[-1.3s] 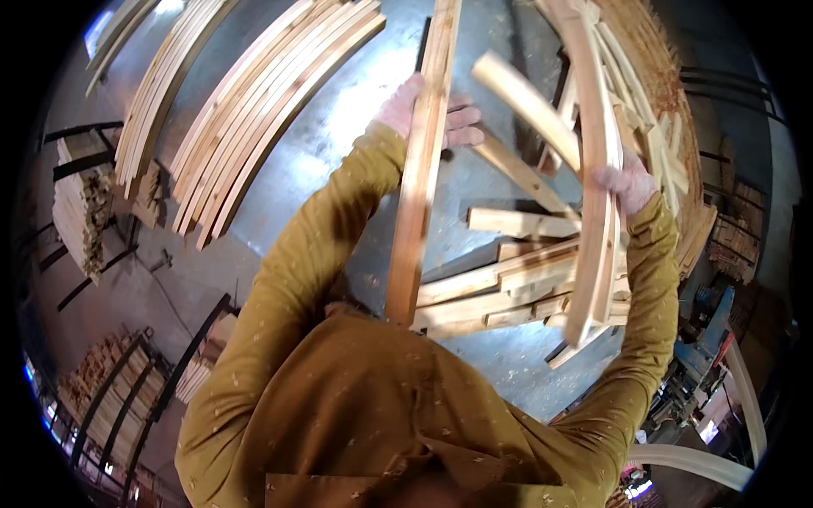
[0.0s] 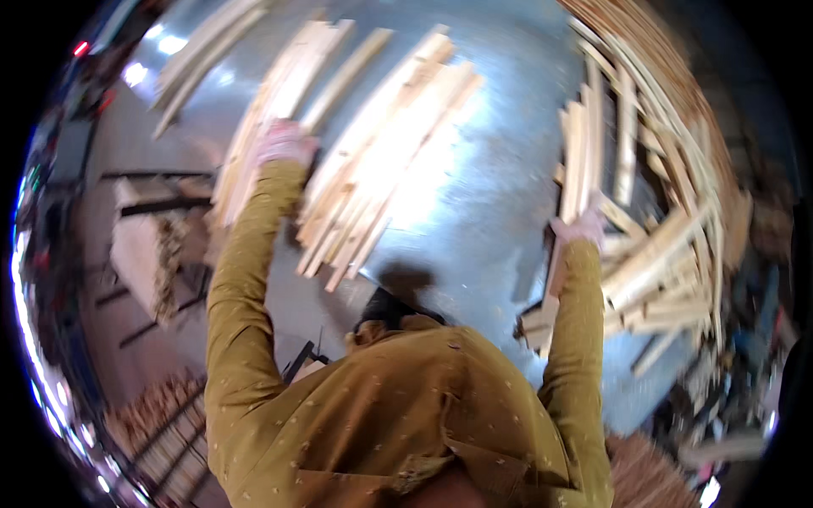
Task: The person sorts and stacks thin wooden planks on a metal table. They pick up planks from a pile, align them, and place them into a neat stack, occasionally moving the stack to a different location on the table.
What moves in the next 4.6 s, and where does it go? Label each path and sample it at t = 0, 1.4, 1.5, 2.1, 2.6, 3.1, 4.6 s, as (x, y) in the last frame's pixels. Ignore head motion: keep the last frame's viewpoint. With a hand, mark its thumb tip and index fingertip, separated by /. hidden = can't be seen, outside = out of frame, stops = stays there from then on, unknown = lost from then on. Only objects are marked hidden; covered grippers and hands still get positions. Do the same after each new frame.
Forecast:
handful of thin planks: (578, 190) (557, 207) (555, 206) (535, 195) (560, 175) (540, 153) (544, 191)
thin wooden plank: hidden (481, 158) (482, 166) (509, 184) (501, 102) outside hidden
thin wooden plank: hidden (524, 209) (524, 209) (515, 176) (507, 92) outside hidden
left hand: (305, 138)/(290, 135) (448, 239)/(419, 231) (446, 244)/(422, 238) (495, 280)/(478, 236) (492, 200)/(485, 182) outside (420, 195)/(402, 150)
right hand: (556, 222)/(602, 193) (522, 242)/(553, 227) (523, 241)/(563, 227) (505, 221)/(524, 203) (540, 234)/(535, 227) (506, 237)/(512, 223) (530, 270)/(548, 252)

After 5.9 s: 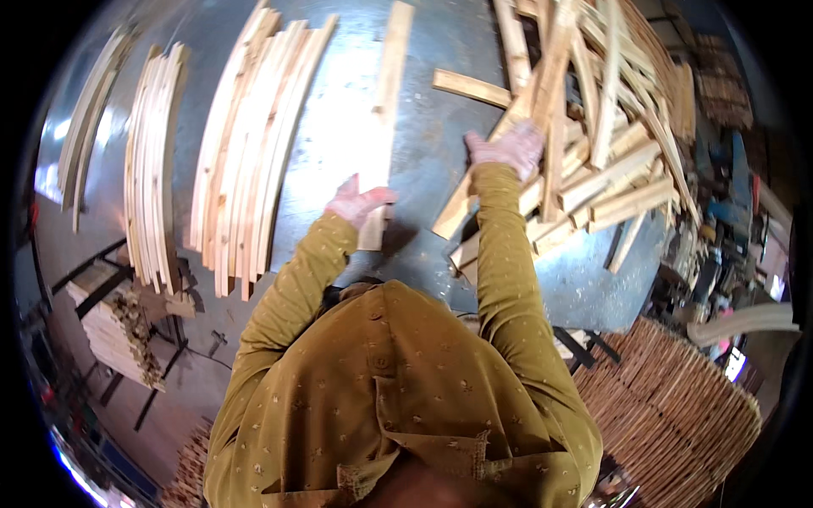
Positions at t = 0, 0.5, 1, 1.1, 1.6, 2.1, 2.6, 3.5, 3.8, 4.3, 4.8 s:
thin wooden plank: (385, 124) (303, 135) hidden hidden hidden hidden hidden hidden hidden hidden hidden
thin wooden plank: (498, 133) (468, 156) (346, 153) (330, 168) (274, 133) hidden hidden hidden hidden hidden hidden
thin wooden plank: hidden hidden (521, 89) (524, 84) (521, 61) (564, 68) (377, 77) (380, 67) (325, 91) (297, 117) (296, 109)
thin wooden plank: hidden hidden (572, 85) (572, 85) (454, 29) (484, 38) (510, 48) (510, 48) (447, 47) (415, 100) hidden
thin wooden plank: hidden hidden hidden hidden hidden hidden hidden (444, 39) (444, 39) (444, 39) (426, 36)
left hand: (391, 194)/(384, 180) (360, 211)/(325, 179) (334, 195)/(352, 186) (304, 205)/(357, 184) (261, 286)/(276, 246) unknown
right hand: (478, 133)/(531, 116) (470, 152)/(461, 121) (514, 120)/(549, 98) (517, 115)/(558, 87) (515, 68)/(518, 24) (543, 99)/(550, 98) (513, 70)/(526, 30) (445, 75)/(461, 40) (554, 68)/(548, 42) (425, 172)/(431, 179) (398, 121)/(435, 88)

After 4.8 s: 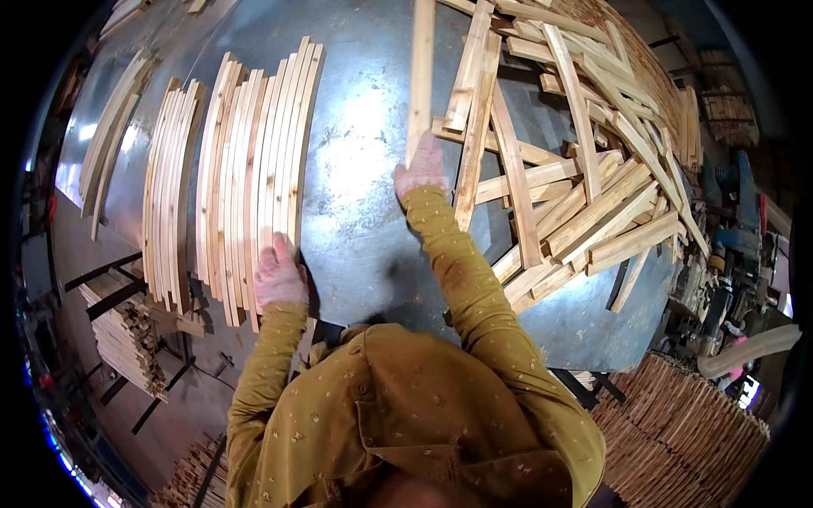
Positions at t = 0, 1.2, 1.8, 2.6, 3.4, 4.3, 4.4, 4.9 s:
thin wooden plank: (422, 83) (463, 165) (319, 164) hidden hidden hidden hidden hidden
thin wooden plank: hidden (595, 199) (555, 191) (324, 154) hidden hidden hidden hidden
thin wooden plank: hidden hidden hidden (610, 102) (327, 143) hidden hidden hidden
short wooden plank: (469, 66) (469, 66) (469, 66) (469, 66) (452, 98) hidden hidden hidden
knotty yellowish plank: (476, 130) (476, 130) (476, 130) (476, 130) (476, 130) (483, 131) (465, 158) (356, 174)
thin wooden plank: hidden hidden hidden hidden hidden (601, 175) (578, 169) (358, 156)
left hand: (303, 264)/(273, 233) (438, 223)/(435, 213) (338, 215)/(309, 190) (326, 243)/(296, 215) (324, 230)/(299, 198) (446, 218)/(436, 182) (436, 215)/(440, 198) (351, 253)/(349, 229)
right hand: (397, 167)/(433, 135) (616, 163)/(625, 169) (557, 190)/(550, 178) (607, 114)/(572, 83) (435, 150)/(443, 135) (562, 203)/(569, 187) (543, 203)/(548, 183) (364, 219)/(371, 193)

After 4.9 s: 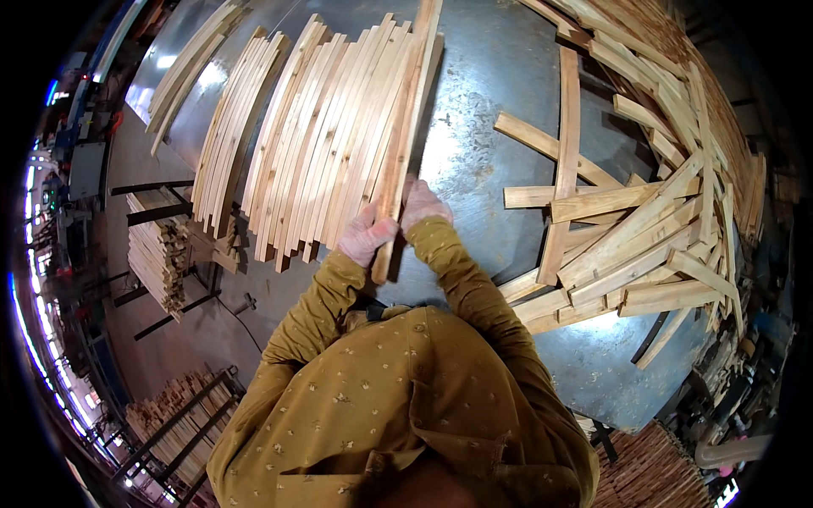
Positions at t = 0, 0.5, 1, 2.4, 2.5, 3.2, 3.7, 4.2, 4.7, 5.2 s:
medium stack of curved planks: (232, 127) (232, 127) (232, 127) (272, 131) (267, 131) (129, 234) (180, 224) (173, 226) (180, 213) (180, 213)
knotty yellowish plank: (406, 140) (384, 145) (347, 146) (221, 126) (216, 127) (97, 261) (144, 242) (139, 241) hidden hidden
thin wooden plank: (567, 159) (566, 164) (408, 125) hidden hidden hidden hidden hidden hidden hidden
left hand: (388, 218)/(395, 198) (355, 159)/(405, 151) (341, 155)/(368, 153) (230, 129)/(230, 118) (226, 128)/(226, 117) (116, 263)/(116, 258) (158, 240)/(161, 248) (155, 240)/(160, 248) (129, 241)/(132, 239) (148, 226)/(148, 231)
right hand: (412, 194)/(426, 172) (556, 171)/(579, 163) (408, 146)/(431, 137) (243, 133)/(276, 117) (239, 133)/(272, 116) (112, 243)/(111, 220) (151, 229)/(155, 213) (138, 234)/(132, 221) (130, 257)/(121, 237) (169, 270)/(169, 253)

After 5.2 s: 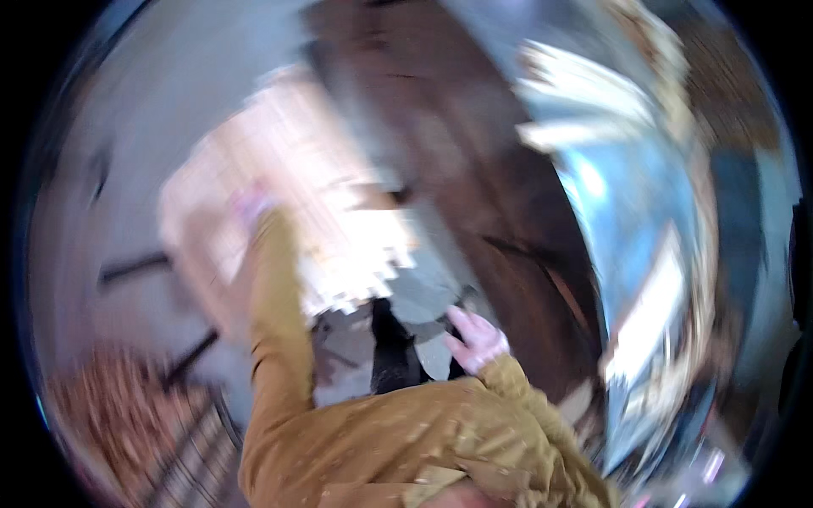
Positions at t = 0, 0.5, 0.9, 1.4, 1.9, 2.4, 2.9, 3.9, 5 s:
small stack of curved planks: (587, 91) (587, 91) (587, 91) (587, 91) (587, 91) (587, 91) (587, 91) (571, 100) (230, 234)
wide stack of curved planks: (645, 311) (641, 300) (638, 291) (652, 280) (748, 257) (666, 252) (654, 263) (662, 249) (662, 249)
left hand: (269, 173)/(248, 177) (598, 285)/(599, 259) (655, 251)/(652, 226) (654, 240)/(643, 214) (760, 207)/(760, 206) (653, 240)/(649, 212) (632, 258)/(626, 237) (551, 95)/(528, 80) (212, 292)/(176, 257)
right hand: (449, 340)/(453, 310) (649, 341)/(654, 340) (657, 306)/(654, 304) (675, 287)/(673, 275) (754, 316)/(756, 296) (667, 283)/(671, 277) (654, 298)/(656, 294) (580, 123)/(598, 123) (254, 215)/(268, 150)

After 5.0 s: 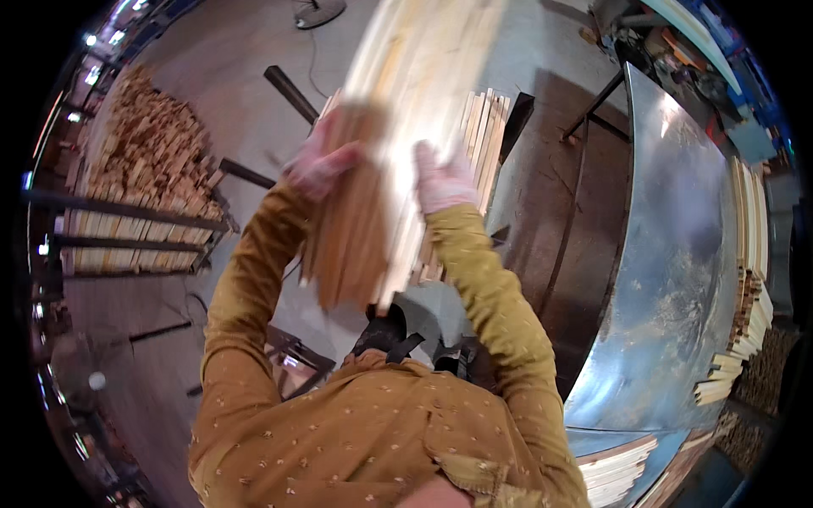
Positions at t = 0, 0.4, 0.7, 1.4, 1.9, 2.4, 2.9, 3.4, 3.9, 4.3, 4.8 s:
small stack of curved planks: (396, 140) (377, 168) (372, 155) (419, 164) stops
wide stack of curved planks: (616, 470) (616, 470) (616, 470) (580, 474) (593, 456) (640, 345) (640, 341) (638, 344) (618, 344) (625, 344) (635, 347)
curved wooden plank: hidden hidden hidden hidden hidden hidden hidden (652, 323) (612, 247) (580, 305) (567, 346)
left hand: (361, 146)/(355, 112) (360, 174)/(343, 162) (348, 165)/(334, 158) (562, 397)/(576, 377) (596, 428)/(616, 401) (646, 285)/(654, 255) (637, 321)/(657, 286) (636, 320)/(651, 291) (566, 327)/(570, 304) (558, 368)/(558, 349) (563, 377)/(560, 354)
right hand: (422, 146)/(461, 130) (385, 175)/(404, 186) (375, 186)/(393, 192) outside (554, 481)/(558, 487) (604, 400)/(607, 392) (690, 331)/(695, 335) (706, 342)/(715, 344) (669, 400)/(671, 403) (682, 395)/(686, 394) (681, 415)/(679, 416)

